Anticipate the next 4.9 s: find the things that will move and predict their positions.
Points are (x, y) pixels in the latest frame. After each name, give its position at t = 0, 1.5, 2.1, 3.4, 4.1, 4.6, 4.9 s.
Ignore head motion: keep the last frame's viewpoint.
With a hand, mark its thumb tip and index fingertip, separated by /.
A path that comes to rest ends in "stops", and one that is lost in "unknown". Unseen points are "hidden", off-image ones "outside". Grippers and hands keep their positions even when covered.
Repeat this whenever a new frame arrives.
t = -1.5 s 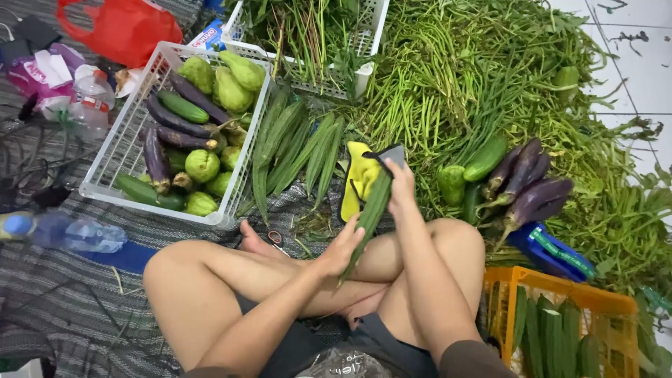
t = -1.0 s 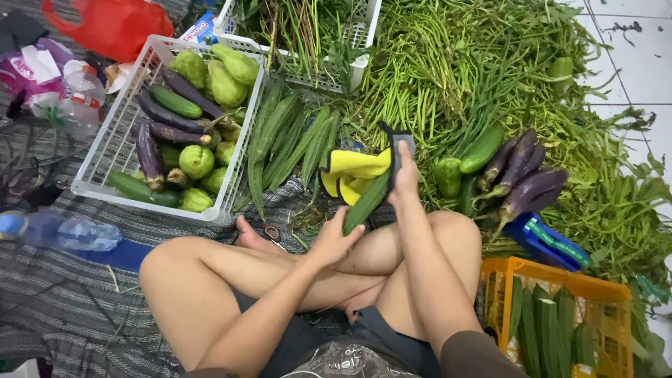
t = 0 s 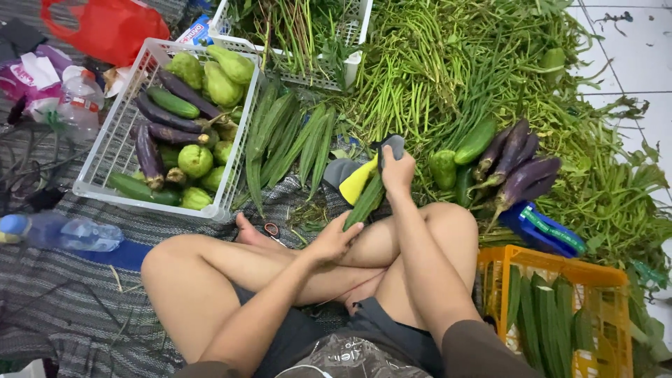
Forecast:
long green ridge gourd: (363, 205) (359, 194) (312, 205) (357, 196) (360, 198) (335, 197) (364, 196)
yellow and grey cloth: (360, 172) (357, 168) (329, 179) (364, 151) (366, 153) (345, 171) (365, 157)
left hand: (362, 227)/(362, 224) (357, 215)/(346, 196) (302, 191)/(304, 181) (339, 194)/(354, 184) (348, 205)/(354, 194) (328, 184)/(335, 185) (355, 209)/(360, 198)
right hand: (388, 147)/(388, 153) (379, 141)/(388, 142) (318, 209)/(310, 178) (378, 147)/(400, 123) (369, 156)/(369, 153) (342, 164)/(349, 130) (402, 143)/(389, 146)

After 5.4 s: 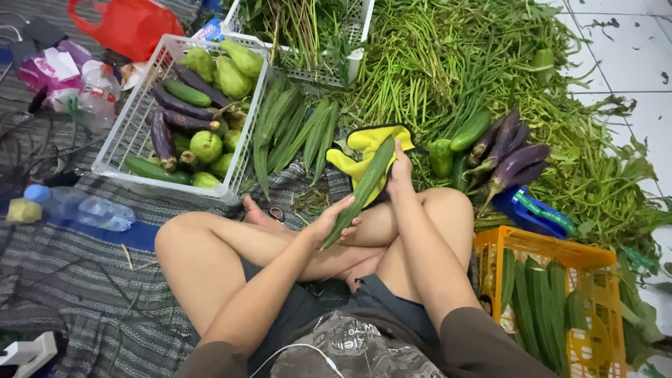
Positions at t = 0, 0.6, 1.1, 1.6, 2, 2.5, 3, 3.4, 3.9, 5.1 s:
long green ridge gourd: (364, 189) (367, 189) (363, 193) (360, 195) (357, 195) (351, 194) (315, 205) (338, 196) (334, 196) (321, 197)
yellow and grey cloth: (365, 153) (363, 156) (360, 160) (361, 154) (357, 158) (359, 157) (330, 161) (344, 155) (343, 156) (333, 156)
left hand: (352, 198)/(362, 191) (358, 199)/(368, 203) (356, 198)/(369, 208) (352, 184)/(358, 222) (348, 192)/(366, 207) (333, 177)/(360, 196) (290, 163)/(321, 172) (325, 177)/(344, 203) (322, 170)/(342, 198) (309, 166)/(334, 184)
right hand: (399, 142)/(389, 145) (402, 142)/(388, 136) (397, 136)/(379, 136) (389, 140)/(383, 137) (385, 139)/(377, 145) (384, 140)/(390, 147) (327, 195)/(306, 168) (345, 161)/(337, 139) (343, 171)/(337, 139) (334, 191)/(311, 159)

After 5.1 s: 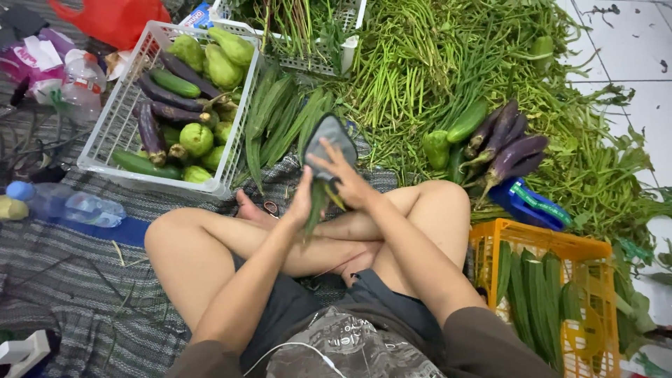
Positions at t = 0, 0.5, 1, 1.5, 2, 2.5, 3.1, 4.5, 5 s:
long green ridge gourd: (317, 194) (356, 198) (353, 194) (358, 185) (344, 192) (339, 257) (347, 227) (330, 211) (300, 218)
yellow and grey cloth: (329, 152) (355, 164) (364, 148) (363, 143) (359, 143) (361, 186) (340, 174) (334, 165) (306, 180)
left hand: (305, 162)/(330, 180) (358, 222)/(361, 199) (345, 189)/(362, 203) (363, 205)/(347, 182) (351, 196)/(350, 188) (346, 198)/(343, 173) (335, 193)/(335, 179) (323, 177)/(328, 186) (280, 168)/(306, 169)
right hand: (330, 188)/(306, 156) (390, 127)/(372, 132) (391, 129)/(380, 132) (376, 125)/(387, 133) (362, 137)/(360, 107) (352, 255)/(347, 193) (349, 223)/(331, 169) (329, 158)/(324, 159) (320, 208)/(302, 160)

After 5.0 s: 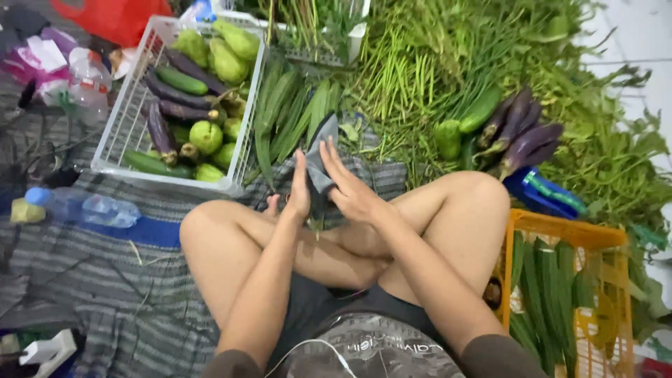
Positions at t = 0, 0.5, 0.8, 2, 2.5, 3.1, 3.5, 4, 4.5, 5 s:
long green ridge gourd: (316, 200) (319, 187) (343, 185) (319, 202) (327, 171) (335, 172) (327, 175) (316, 192) (335, 156) (348, 176)
yellow and grey cloth: (323, 160) (334, 139) (358, 129) (317, 146) (341, 123) (356, 127) (332, 120) (312, 133) (351, 120) (345, 130)
left hand: (295, 147)/(321, 149) (289, 132)/(313, 129) (313, 162)/(359, 175) (283, 146)/(306, 138) (302, 148)/(328, 149) (305, 155)/(342, 166) (305, 143)/(339, 173) (297, 137)/(298, 130) (321, 144)/(341, 152) (345, 168)/(352, 158)
right hand: (338, 189)/(320, 139) (329, 180)/(315, 135) (355, 129)/(338, 118) (336, 193)/(301, 156) (334, 153)/(330, 115) (354, 135)/(344, 115) (329, 147)/(323, 114) (320, 176)/(305, 144) (348, 126)/(335, 128) (360, 115)/(373, 82)

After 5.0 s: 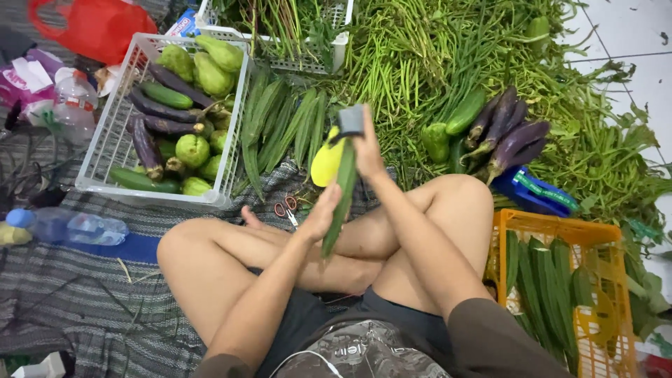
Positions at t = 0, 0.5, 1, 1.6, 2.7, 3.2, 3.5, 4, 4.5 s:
long green ridge gourd: (342, 192) (352, 190) (335, 180) (323, 176) (349, 192) (345, 188) (313, 169) (334, 180) (300, 180)
yellow and grey cloth: (336, 147) (333, 158) (355, 149) (332, 147) (337, 155) (342, 144) (338, 138) (332, 145) (306, 176)
left hand: (339, 184)/(345, 174) (339, 184)/(349, 223) (316, 178)/(339, 181) (308, 177)/(335, 184) (353, 206)/(341, 179) (348, 204)/(336, 175) (315, 178)/(312, 159) (321, 185)/(328, 168) (292, 174)/(305, 160)
right hand: (350, 132)/(361, 100) (382, 117)/(373, 123) (383, 119)/(366, 125) (321, 156)/(361, 108) (355, 131)/(356, 138) (377, 121)/(367, 132) (326, 151)/(328, 143) (340, 162)/(339, 124) (346, 204)/(306, 188)

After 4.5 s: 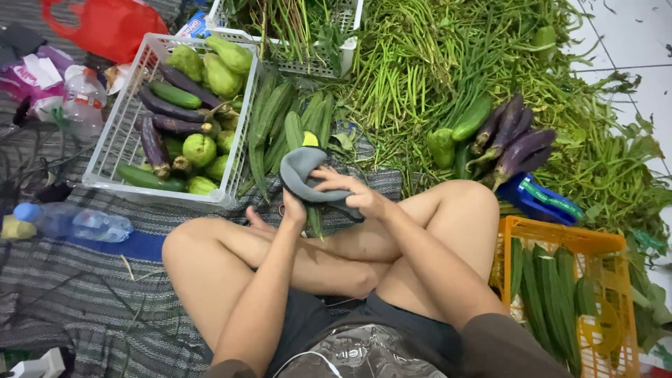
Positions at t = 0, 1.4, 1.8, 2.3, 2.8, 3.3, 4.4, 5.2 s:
long green ridge gourd: (303, 181) (323, 199) (350, 199) (313, 174) (345, 196) (324, 189) (330, 207) (318, 211)
yellow and grey cloth: (312, 176) (334, 164) (351, 161) (332, 169) (344, 165) (328, 170) (351, 180) (335, 174)
left hand: (296, 174)/(309, 160) (320, 196)/(323, 181) (352, 224)/(360, 186) (302, 176)/(312, 161) (331, 184)/(354, 184) (307, 170)/(334, 184) (304, 188)/(337, 190) (301, 187)/(325, 199)
right hand: (351, 204)/(311, 188) (341, 196)/(316, 159) (354, 139)/(368, 115) (330, 181)/(319, 161) (346, 149)/(348, 118) (317, 166)/(311, 139) (342, 148)/(334, 153) (326, 166)/(323, 161)

